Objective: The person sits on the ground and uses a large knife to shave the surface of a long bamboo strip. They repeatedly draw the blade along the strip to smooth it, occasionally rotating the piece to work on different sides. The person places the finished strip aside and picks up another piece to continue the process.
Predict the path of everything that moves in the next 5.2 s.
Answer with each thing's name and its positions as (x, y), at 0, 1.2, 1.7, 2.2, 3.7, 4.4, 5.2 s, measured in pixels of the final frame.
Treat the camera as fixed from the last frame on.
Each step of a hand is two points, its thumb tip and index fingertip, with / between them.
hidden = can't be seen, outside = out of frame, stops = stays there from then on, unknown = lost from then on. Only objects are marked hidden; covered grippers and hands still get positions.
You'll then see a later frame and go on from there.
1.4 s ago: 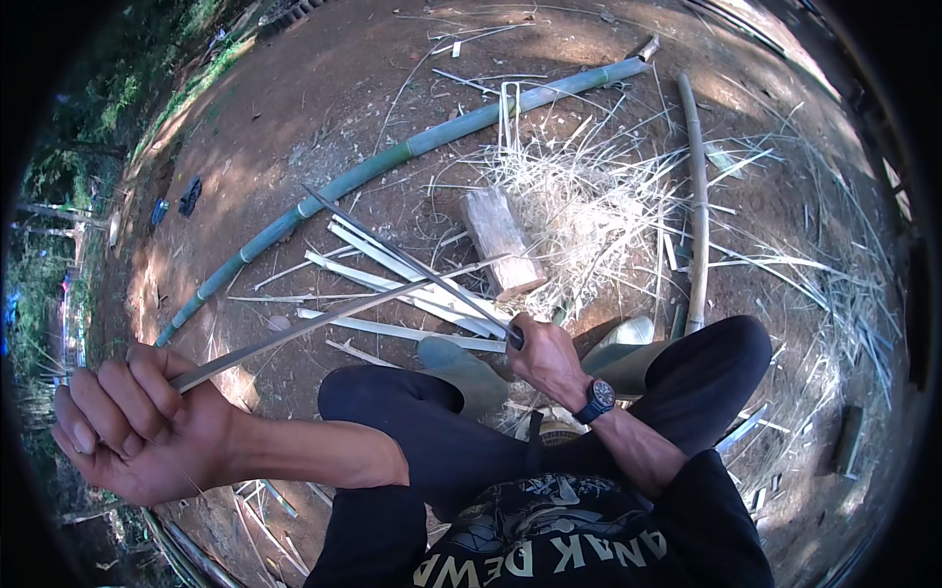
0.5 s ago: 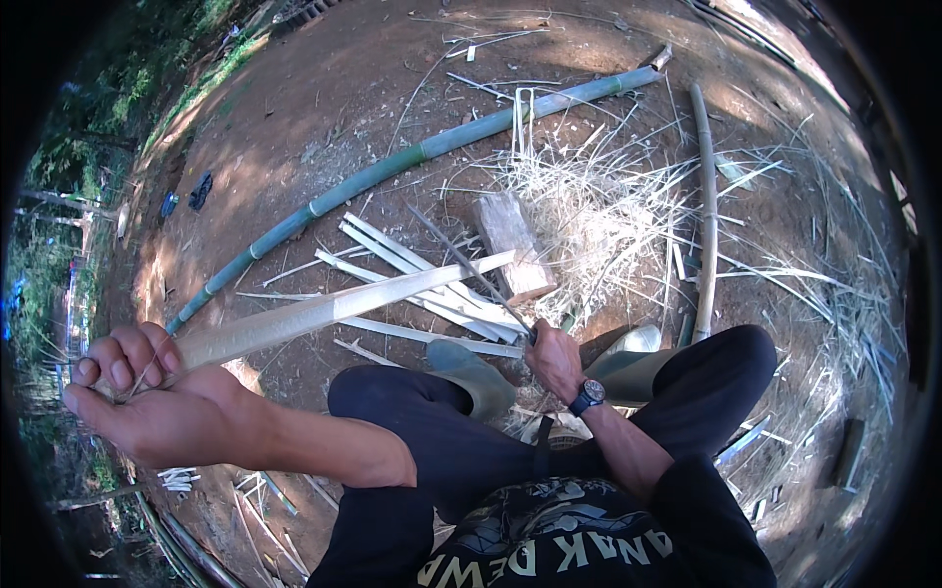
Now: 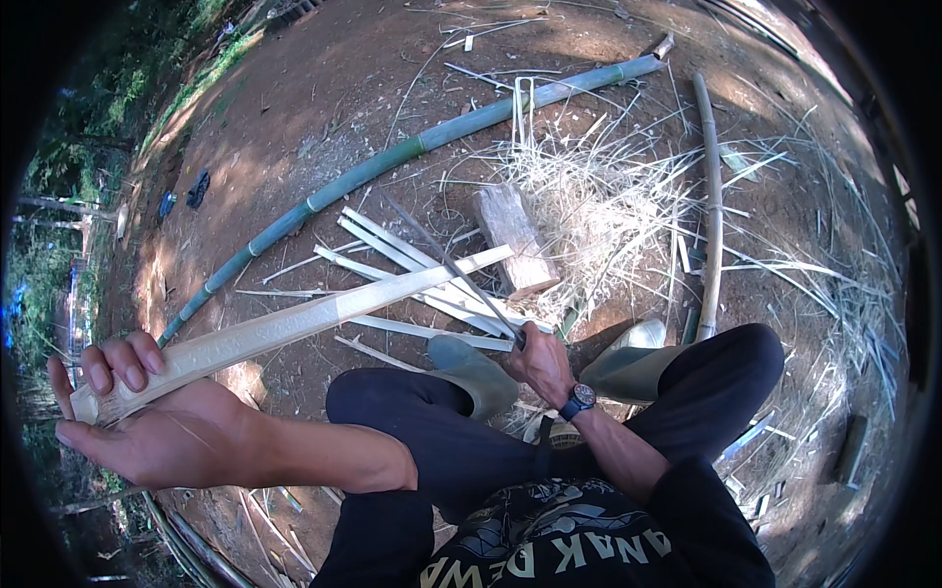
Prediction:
large steel knife with wooden handle: (459, 275) (473, 270) (482, 272) (505, 266) (536, 259) (468, 119) (777, 29)
long flat bamboo strip: (327, 310) (320, 310) (330, 303) (326, 298) (305, 286) (389, 167) (646, 172)
left hand: (68, 428)/(73, 362) (68, 425)/(81, 354) (61, 417)/(83, 346) (63, 405)/(84, 346) (72, 385)/(82, 333) unknown
right hand: (519, 343)/(526, 335) (535, 332)/(542, 324) (535, 325)/(541, 319) (550, 318)/(557, 314) (574, 310)/(577, 310) (465, 207)/(473, 191) (716, 35)/(718, 31)

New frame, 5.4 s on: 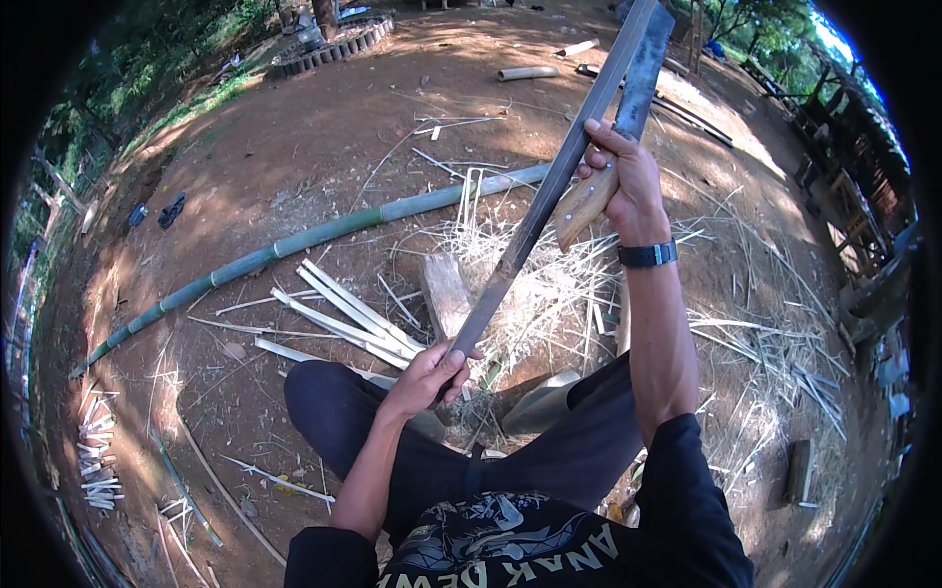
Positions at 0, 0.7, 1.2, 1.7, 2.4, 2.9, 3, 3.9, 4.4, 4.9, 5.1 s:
large steel knife with wooden handle: (633, 110) (549, 175) (484, 228) (524, 206) (492, 248) (518, 222) (503, 240) (476, 293) (479, 291) (496, 267) (465, 311)
long flat bamboo strip: (540, 209) (472, 192) (481, 201) (487, 216) (487, 201) (488, 217) (490, 212) (491, 204) (491, 202) (498, 201) (494, 216)
left hand: (462, 351)/(477, 359) (433, 341)/(448, 336) (418, 349)/(426, 349) (418, 356)/(423, 357) (413, 356)/(419, 358) (419, 363)/(425, 363) (419, 360)/(423, 360) (426, 349)/(429, 355) (426, 350)/(429, 354) (432, 351)/(436, 356) (435, 354)/(439, 359)
right hand: (592, 123)/(597, 123) (574, 236)/(564, 246) (526, 282)/(536, 297) (541, 283)/(549, 303) (531, 311)/(544, 328) (547, 285)/(552, 310) (539, 296)/(549, 318) (520, 324)/(529, 344) (517, 326)/(528, 351) (530, 316)/(535, 341) (521, 339)/(529, 359)

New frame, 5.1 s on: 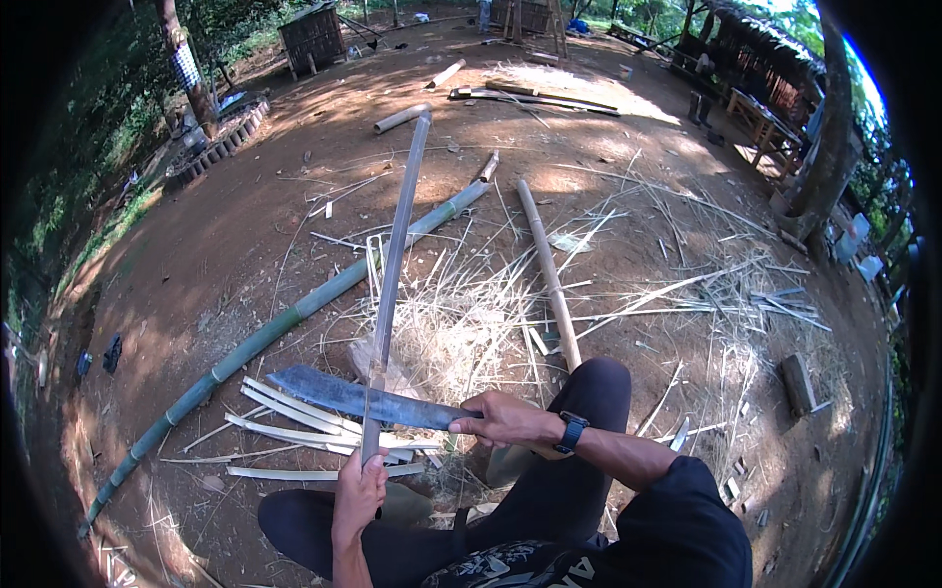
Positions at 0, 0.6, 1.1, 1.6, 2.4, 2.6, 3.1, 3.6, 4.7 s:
large steel knife with wooden handle: (390, 407) (389, 412) (407, 322) (418, 249) (397, 345) (427, 353) (421, 352) (409, 303) (412, 288)
long flat bamboo strip: (387, 301) (391, 299) (388, 314) (438, 294) (434, 374) (453, 425) (436, 422) (438, 343) (434, 354)
left hand: (380, 455)/(387, 456) (390, 448)/(398, 445) (391, 446)/(401, 442) (444, 446)/(453, 443) (443, 486)/(440, 489) (454, 531)/(448, 525) (352, 473)/(320, 454) (444, 487)/(476, 487) (437, 471)/(457, 460)
right hand: (452, 417)/(471, 428) (457, 425)/(481, 435) (453, 371)/(473, 383) (434, 332)/(447, 323) (442, 420)/(450, 409) (446, 419)/(452, 409) (431, 410)/(437, 398) (440, 386)/(449, 378) (430, 364)/(440, 356)

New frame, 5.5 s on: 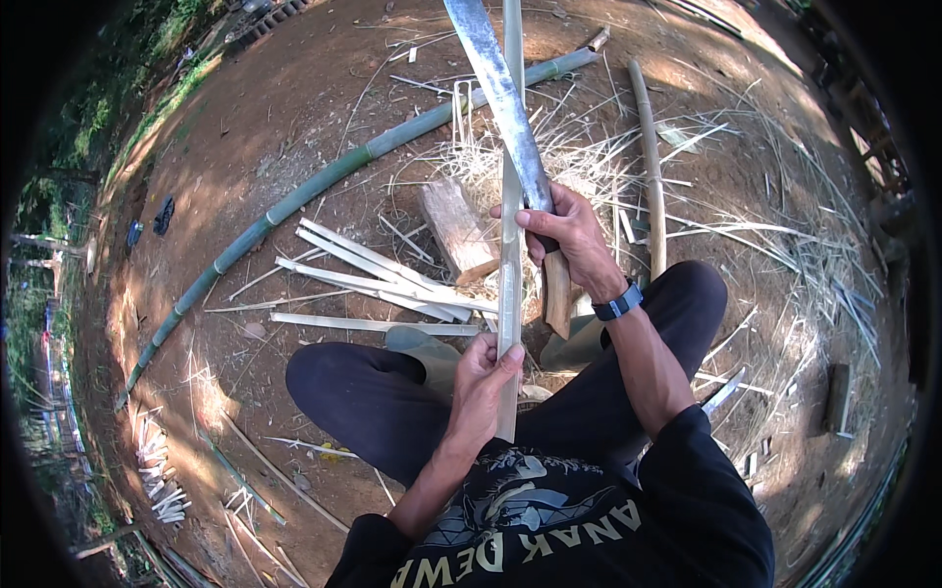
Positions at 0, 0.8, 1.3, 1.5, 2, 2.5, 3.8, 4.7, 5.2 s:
large steel knife with wooden handle: (515, 132) (518, 135) (558, 118) (566, 112) (562, 109) (553, 105) (445, 184) (464, 163) (443, 224)
long flat bamboo strip: (511, 213) (522, 215) (528, 195) (545, 196) (543, 195) (535, 187) (454, 150) (457, 142) (449, 157)
left hand: (520, 347)/(515, 343) (493, 358)/(497, 345) (459, 347)/(510, 339) (466, 355)/(521, 353) (501, 360)/(522, 360) (512, 362)/(514, 364) (412, 349)/(413, 366) (411, 351)/(420, 359) (411, 351)/(420, 357)
right hand: (520, 214)/(519, 198) (525, 210)/(535, 207) (547, 196)/(554, 193) (549, 197)/(555, 190) (548, 197)/(559, 192) (542, 198)/(557, 194) (520, 235)/(544, 252) (526, 244)/(546, 262) (517, 265)/(536, 281)

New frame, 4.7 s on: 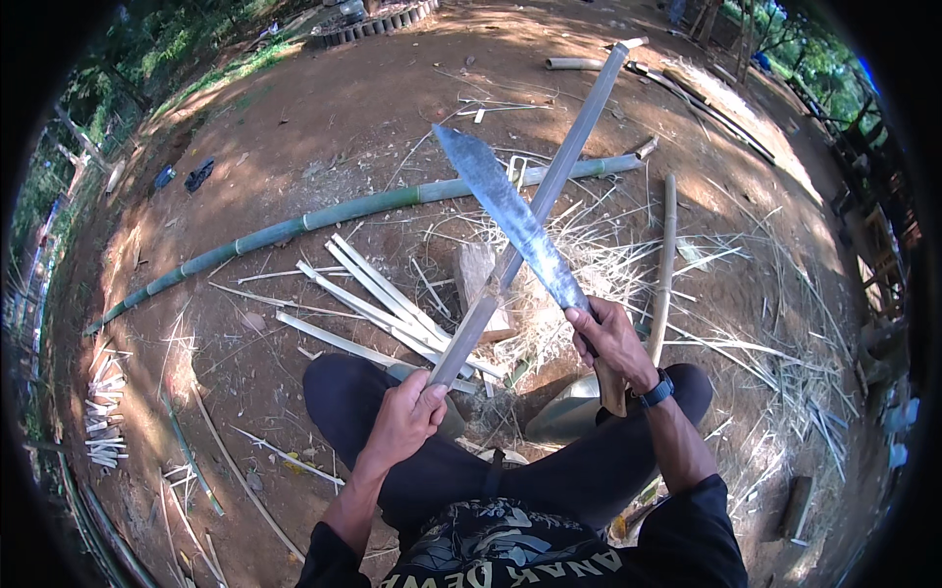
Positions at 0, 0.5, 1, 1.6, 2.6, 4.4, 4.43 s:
large steel knife with wooden handle: (530, 240) (497, 285) (494, 275) (525, 243) (565, 219) (585, 173) (565, 179)
long flat bamboo strip: (533, 220) (521, 231) (523, 230) (530, 224) (484, 240) (420, 325) (421, 329)
left hand: (443, 386)/(445, 396) (441, 386)/(443, 395) (441, 386)/(433, 398) (444, 391)/(448, 400) (475, 371)/(494, 371) (404, 357)/(402, 373) (409, 359)/(409, 375)
right hand: (563, 321)/(572, 340) (552, 336)/(560, 353) (545, 329)/(559, 347) (562, 321)/(568, 343) (551, 313)/(563, 312) (585, 283)/(581, 274) (574, 287)/(569, 280)

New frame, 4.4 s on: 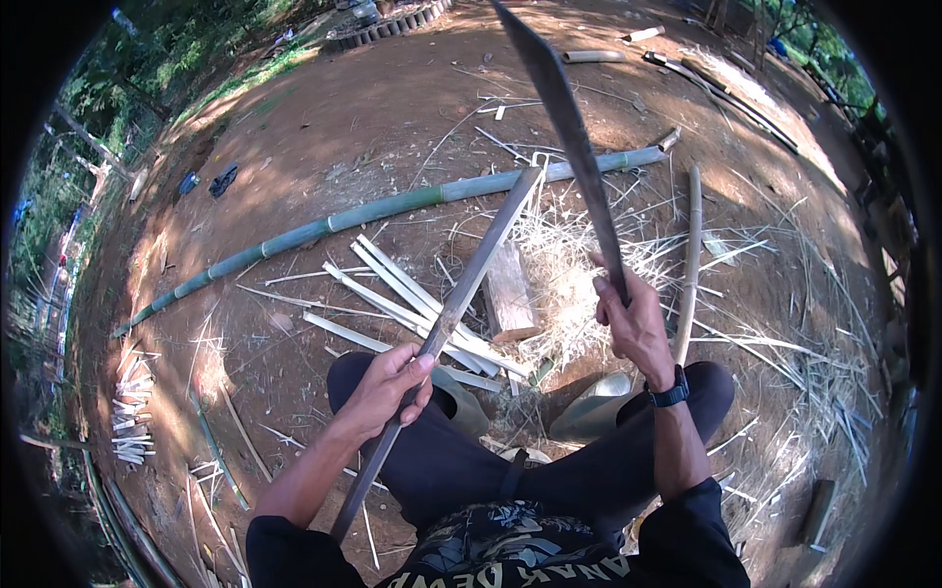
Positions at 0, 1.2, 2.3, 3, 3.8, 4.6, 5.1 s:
large steel knife with wooden handle: (586, 173) (521, 253) (552, 225) (489, 300) (534, 245) (550, 227) (527, 252)
long flat bamboo strip: (443, 326) (491, 350) (509, 348) (494, 348) (498, 356) stops
left hand: (431, 356)/(432, 371) (480, 367)/(495, 379) (487, 386)/(501, 396) (469, 368)/(499, 396) (475, 381)/(502, 410) (482, 392)/(501, 415) (489, 391)/(504, 406)
right hand: (597, 284)/(593, 276) (595, 302)/(593, 297) (622, 279)/(622, 275) (583, 322)/(577, 307) (611, 282)/(612, 283) (622, 283)/(622, 278) (610, 288)/(611, 283)

